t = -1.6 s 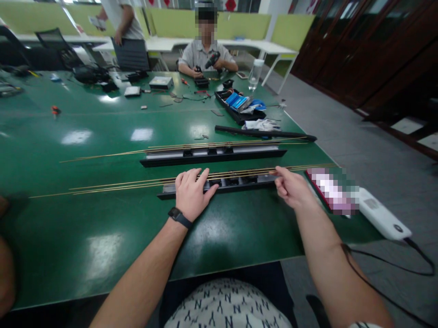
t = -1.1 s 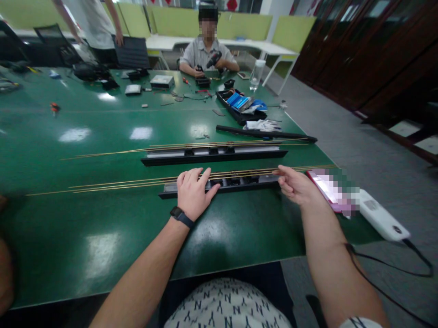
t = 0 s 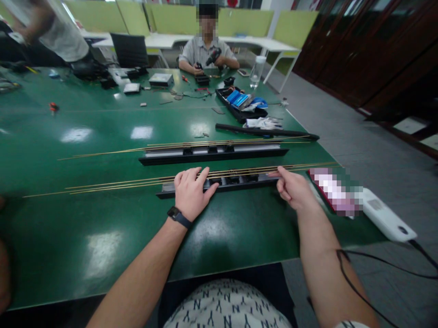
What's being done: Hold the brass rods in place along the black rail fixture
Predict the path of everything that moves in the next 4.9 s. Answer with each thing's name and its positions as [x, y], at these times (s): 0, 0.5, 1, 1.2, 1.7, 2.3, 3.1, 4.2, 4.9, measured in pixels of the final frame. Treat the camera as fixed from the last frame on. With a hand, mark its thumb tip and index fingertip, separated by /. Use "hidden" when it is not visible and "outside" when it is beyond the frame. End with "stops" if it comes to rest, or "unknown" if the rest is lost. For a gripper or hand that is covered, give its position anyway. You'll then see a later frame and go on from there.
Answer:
thin brass rod: [216, 177] [216, 177] [215, 177] [215, 177] [213, 177] [215, 177] [211, 179] [212, 178] [206, 179]
right hand: [277, 166]/[269, 175] [277, 166]/[266, 178] [276, 167]/[267, 180] [277, 167]/[267, 177] [276, 168]/[268, 175] [277, 170]/[270, 173] [270, 171]/[266, 177] [271, 170]/[268, 176] [266, 171]/[263, 178]

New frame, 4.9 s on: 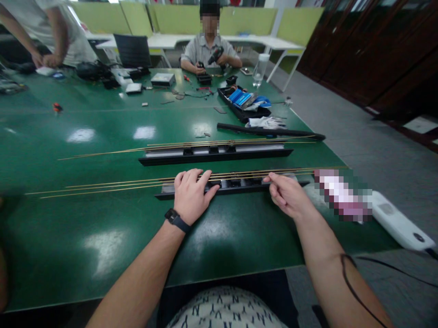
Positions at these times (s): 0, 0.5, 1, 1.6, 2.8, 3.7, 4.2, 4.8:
thin brass rod: [207, 180] [207, 180] [209, 179] [211, 179] [207, 180] [200, 181] [196, 182] [193, 182]

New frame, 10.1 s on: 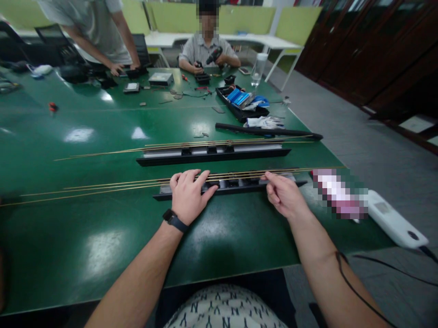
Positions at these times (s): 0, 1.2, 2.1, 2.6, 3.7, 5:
thin brass rod: [187, 183] [195, 182] [203, 181] [203, 181] [206, 181] [213, 180]
right hand: [265, 172]/[263, 177] [270, 172]/[267, 177] [280, 170]/[279, 176] [274, 171]/[274, 176] [271, 171]/[271, 177] [278, 169]/[277, 175]

